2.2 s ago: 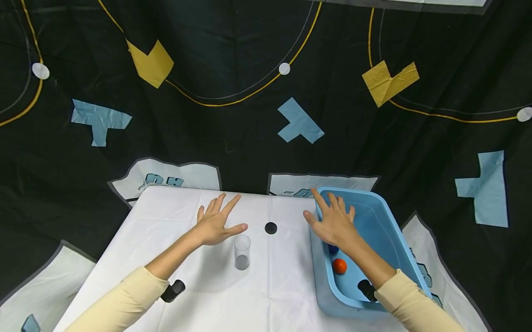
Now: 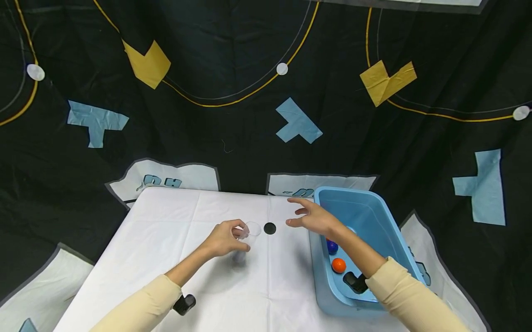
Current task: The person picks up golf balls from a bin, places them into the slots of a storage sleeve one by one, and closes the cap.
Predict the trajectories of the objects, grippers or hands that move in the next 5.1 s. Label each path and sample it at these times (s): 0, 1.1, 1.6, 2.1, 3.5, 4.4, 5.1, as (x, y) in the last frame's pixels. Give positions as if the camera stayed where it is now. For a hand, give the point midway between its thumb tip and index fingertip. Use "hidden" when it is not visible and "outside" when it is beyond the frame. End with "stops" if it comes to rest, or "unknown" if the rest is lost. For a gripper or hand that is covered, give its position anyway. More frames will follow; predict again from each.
orange golf ball: (338, 266) (338, 266) (338, 266) (338, 266) (339, 264) (343, 227) (326, 210)
left hand: (250, 241) (254, 236) (255, 237) (252, 237) (248, 236) (251, 236) (256, 232)
right hand: (288, 211) (342, 214) (343, 233) (342, 246) (338, 260) (340, 223) (323, 206)

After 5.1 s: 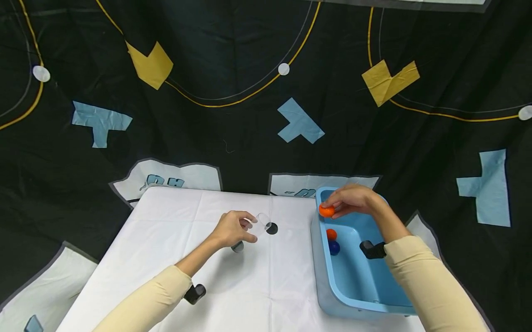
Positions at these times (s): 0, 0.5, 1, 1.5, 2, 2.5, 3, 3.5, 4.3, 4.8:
orange golf ball: (327, 210) (301, 208) (284, 211) (275, 215) (272, 217) (271, 219) (244, 241) (242, 241) stops
right hand: (324, 206) (300, 203) (282, 207) (273, 211) (272, 213) (272, 214) (283, 207) (311, 197) (342, 213) (341, 229)

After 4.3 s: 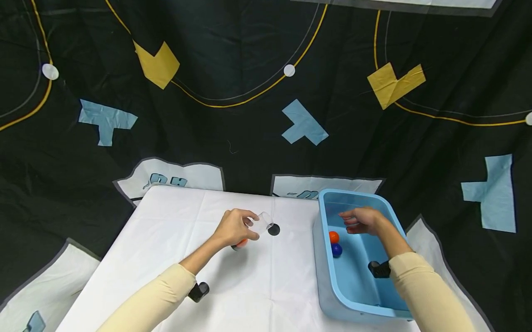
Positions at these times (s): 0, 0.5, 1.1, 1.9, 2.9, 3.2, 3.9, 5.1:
blue golf ball: (336, 250) (336, 250) (336, 250) (336, 251) (341, 239) (343, 229) (330, 212) (281, 219)
right hand: (345, 215) (344, 231) (343, 242) (339, 246) (342, 235) (343, 224) (328, 205) (278, 215)

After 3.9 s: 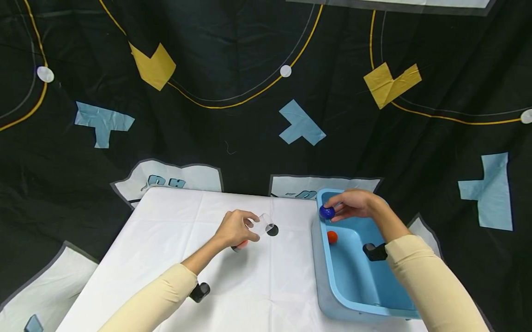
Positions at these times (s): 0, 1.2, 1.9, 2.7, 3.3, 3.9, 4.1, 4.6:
blue golf ball: (327, 212) (278, 219) (275, 222) (255, 232) (253, 230) (251, 232) stops
right hand: (326, 205) (276, 216) (272, 219) (285, 211) (320, 200) (340, 222) (341, 227) (336, 234)

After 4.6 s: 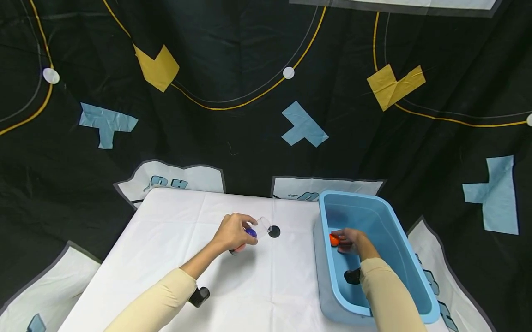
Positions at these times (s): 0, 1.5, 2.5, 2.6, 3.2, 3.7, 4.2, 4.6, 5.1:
clear plastic ball sleeve: (249, 234) (255, 233) (255, 235) (254, 235) (239, 235) stops
orange golf ball: (239, 247) (245, 245) (245, 247) (245, 247) (229, 248) stops
blue golf ball: (250, 233) (256, 232) (255, 233) (255, 233) (239, 233) stops
orange golf ball: (334, 240) (304, 206) (274, 224) (271, 225) (248, 227) (243, 227) (244, 225) stops
round black cap: (274, 231) (274, 231) (274, 231) (274, 231) (274, 231) (274, 231) (274, 231) (273, 228) (269, 214)
left hand: (258, 234) (265, 232) (265, 233) (265, 233) (248, 233) stops
right hand: (338, 236) (302, 201) (270, 220) (271, 219) (276, 208) (277, 223) (275, 232) (274, 230) (272, 218)

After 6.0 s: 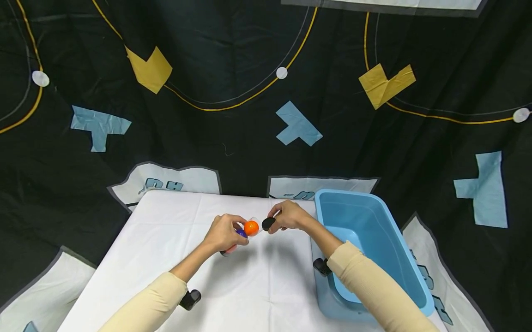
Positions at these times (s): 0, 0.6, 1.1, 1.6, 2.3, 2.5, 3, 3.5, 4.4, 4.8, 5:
clear plastic ball sleeve: (240, 236) (247, 237) (250, 237) (251, 237) (257, 242) stops
orange golf ball: (230, 249) (238, 248) hidden hidden hidden hidden hidden hidden (249, 257) hidden hidden
blue golf ball: (241, 234) (248, 234) (251, 236) (252, 235) (258, 242) stops
orange golf ball: (251, 228) (258, 228) (260, 231) (261, 231) (266, 237) (265, 237) (265, 239) (263, 239) (261, 238) (266, 239) (266, 240)
left hand: (250, 234) (257, 235) (260, 238) (261, 237) (266, 244) stops
right hand: (269, 225) (266, 224) (265, 228) (266, 224) (270, 232) (270, 232) (270, 233) (269, 234) (267, 235) (271, 237) (272, 238)

